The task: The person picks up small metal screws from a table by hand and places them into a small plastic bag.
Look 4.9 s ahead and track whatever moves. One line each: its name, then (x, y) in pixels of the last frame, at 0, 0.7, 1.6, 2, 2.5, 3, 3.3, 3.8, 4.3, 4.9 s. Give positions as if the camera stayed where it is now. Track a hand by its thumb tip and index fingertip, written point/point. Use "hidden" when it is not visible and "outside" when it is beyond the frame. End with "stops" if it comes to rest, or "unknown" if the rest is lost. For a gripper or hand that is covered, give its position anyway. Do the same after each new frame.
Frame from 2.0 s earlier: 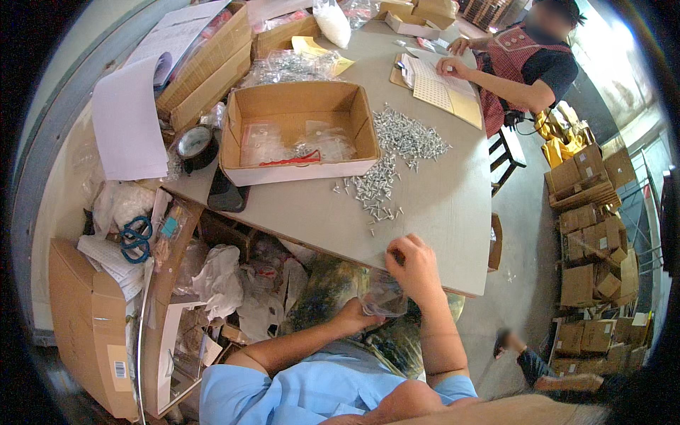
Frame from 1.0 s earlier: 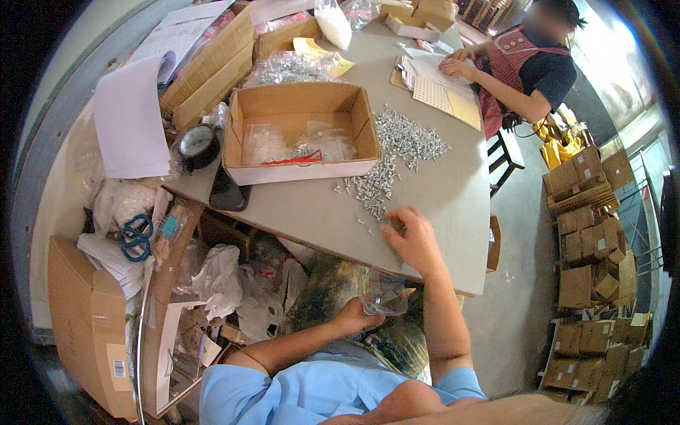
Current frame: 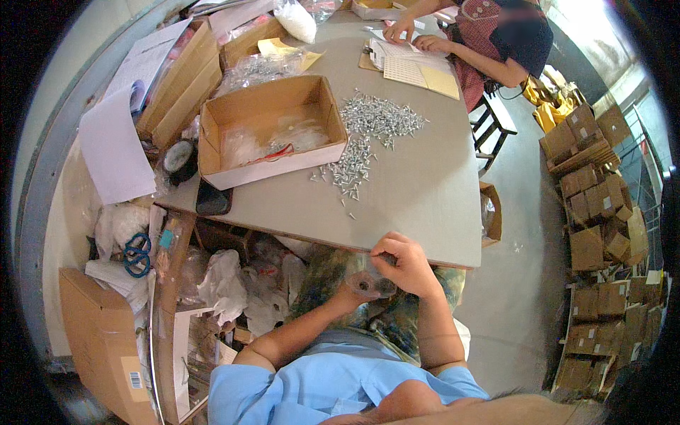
small clear plastic bag: (359, 301) (344, 291) hidden hidden hidden hidden hidden hidden hidden hidden
small clear plastic bag: hidden hidden hidden hidden (281, 140) (322, 253) (327, 273) (331, 288) (353, 304) (366, 303)
left hand: (377, 295)/(370, 289) (349, 301)/(348, 282) (305, 100)/(305, 92) (304, 139)/(306, 135) (299, 146)/(294, 127) (325, 244)/(318, 250) (333, 261)/(321, 264) (332, 276)/(330, 273) (346, 300)/(346, 296) (380, 308)/(381, 293)
right hand: (377, 259)/(376, 253) (357, 301)/(358, 295) (348, 254)/(345, 231) (336, 210)/(342, 177) (377, 229)/(392, 194) (387, 241)/(392, 213) (390, 239)/(395, 219) (397, 240)/(394, 227) (396, 242)/(398, 233) (383, 230)/(388, 219)

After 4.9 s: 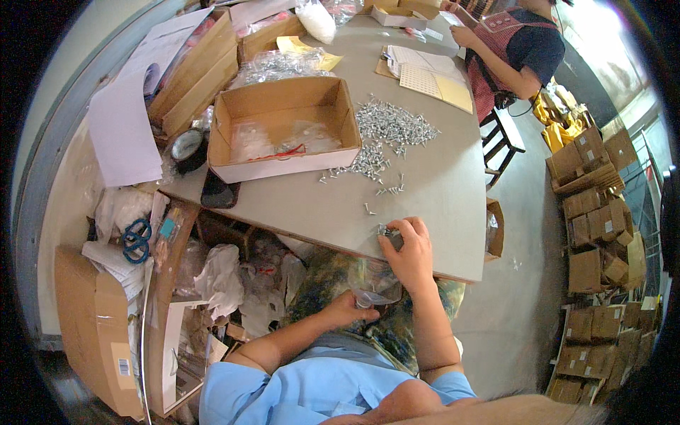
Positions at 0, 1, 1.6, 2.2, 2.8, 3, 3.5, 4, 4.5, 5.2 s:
small clear plastic bag: (363, 309) hidden hidden hidden hidden hidden (336, 310) (357, 292) (366, 287) hidden
left hand: (378, 315)/(379, 300) (379, 317)/(381, 302) (382, 316)/(383, 301) (381, 317)/(384, 301) (380, 299)/(369, 295) (374, 305)/(364, 297) (343, 337)/(344, 315) (350, 293)/(350, 284) (362, 273)/(360, 270) (325, 147)/(326, 142)
right hand: (388, 238)/(394, 227) (376, 256)/(375, 248) (365, 230)/(368, 222) (407, 200)/(407, 191) (393, 274)/(394, 264) (390, 273)/(390, 265) (348, 328)/(340, 317) (363, 302)/(368, 292) (372, 283)/(377, 277) (427, 124)/(431, 119)

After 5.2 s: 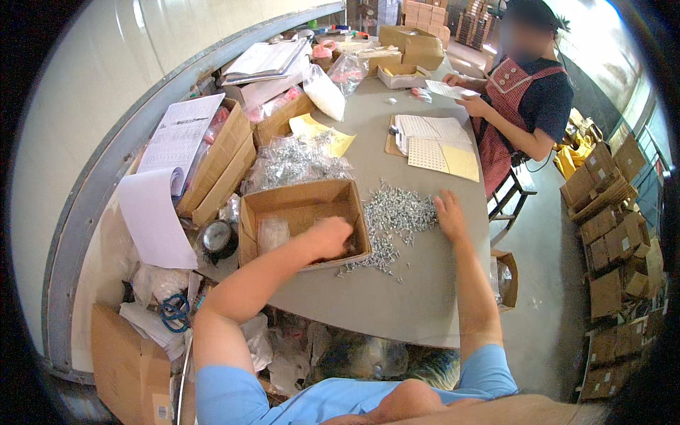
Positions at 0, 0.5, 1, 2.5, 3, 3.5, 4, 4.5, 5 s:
small clear plastic bag: hidden (343, 243) (334, 315) hidden hidden hidden hidden hidden hidden
pile of small metal screws: (393, 217) (387, 227) (390, 237) stops
left hand: (340, 240)/(342, 234) (341, 227)/(340, 223) (341, 311)/(328, 311) (395, 380)/(389, 374) stops
right hand: (434, 202)/(438, 193) (397, 263)/(408, 236) (393, 315)/(419, 277) (413, 324)/(415, 317) (399, 322)/(402, 312) (401, 326)/(402, 322) (404, 309)/(407, 306) (413, 311)/(415, 299) (395, 323)/(395, 315)

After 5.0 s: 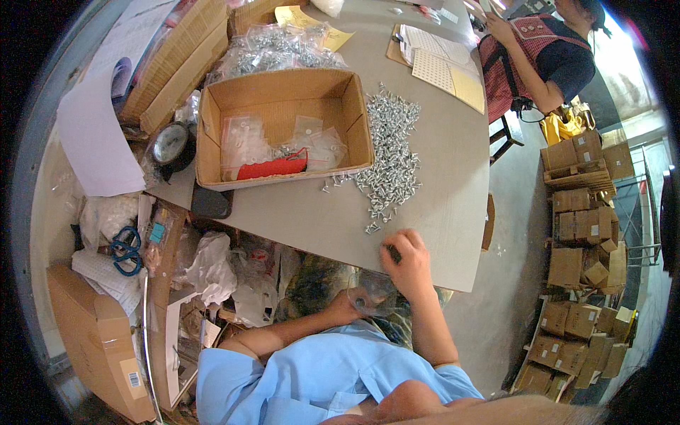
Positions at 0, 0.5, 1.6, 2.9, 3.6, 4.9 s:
small clear plastic bag: hidden hidden hidden (358, 294) (305, 55) hidden
left hand: (372, 312)/(366, 306) (374, 313)/(369, 306) (368, 315)/(366, 306) (351, 283)/(349, 274) (322, 73)/(315, 71) (324, 289)/(321, 287)
right hand: (385, 253)/(386, 243) (376, 235)/(370, 225) (386, 263)/(387, 259) (361, 290)/(366, 283) (402, 235)/(405, 218) (402, 247)/(404, 227)

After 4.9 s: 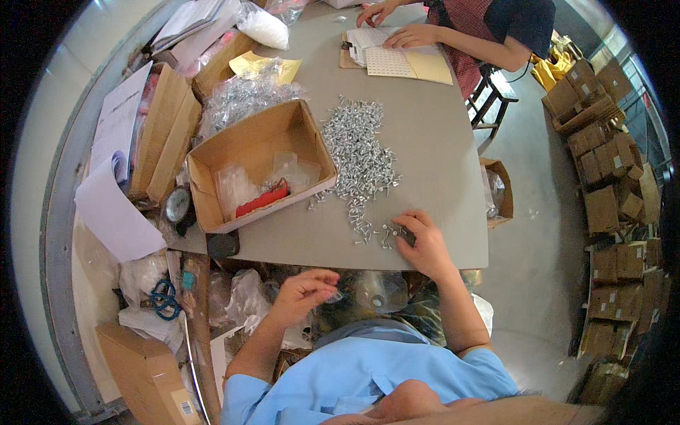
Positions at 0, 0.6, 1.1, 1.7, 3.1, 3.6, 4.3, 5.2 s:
clear plastic funnel: (379, 292) (385, 293) (387, 295) (391, 293) (392, 292) (387, 295) (361, 292) (381, 293)
small clear plastic bag: (336, 293) hidden hidden hidden hidden hidden (342, 302) (348, 269)
left hand: (334, 297)/(330, 295) (389, 315)/(385, 306) (395, 310)/(387, 307) (394, 310)/(390, 299) (397, 311)/(392, 300) (396, 310)/(390, 304) (357, 320)/(357, 302) (327, 251)/(324, 250)
right hand: (402, 241)/(397, 221) (403, 269)/(401, 261) (384, 248)/(386, 241) (379, 242)/(373, 231) (366, 241)/(368, 227) (380, 278)/(379, 271) (362, 309)/(352, 302) (375, 278)/(377, 274)

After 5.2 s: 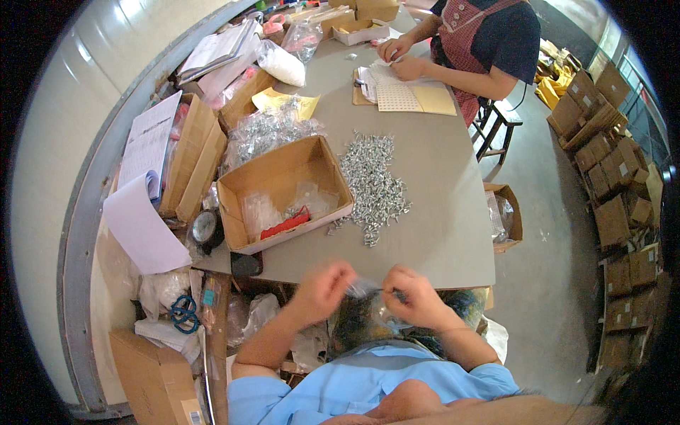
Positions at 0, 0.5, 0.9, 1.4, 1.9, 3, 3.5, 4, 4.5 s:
small clear plastic bag: hidden hidden (315, 172) (323, 284) (357, 329) hidden hidden hidden hidden
left hand: (343, 271)/(340, 270) (317, 187)/(318, 179) (315, 176)/(311, 168) (322, 264)/(319, 268) (365, 333)/(363, 330) (409, 330)/(399, 325) (409, 330)/(402, 323) stops
right hand: (388, 295)/(389, 291) (396, 231)/(389, 210) (405, 268)/(400, 246) (411, 268)/(409, 247) (407, 257)/(408, 244) (393, 283)/(396, 275) (390, 255)/(393, 243) (392, 274)/(393, 267) (383, 246)/(383, 237)

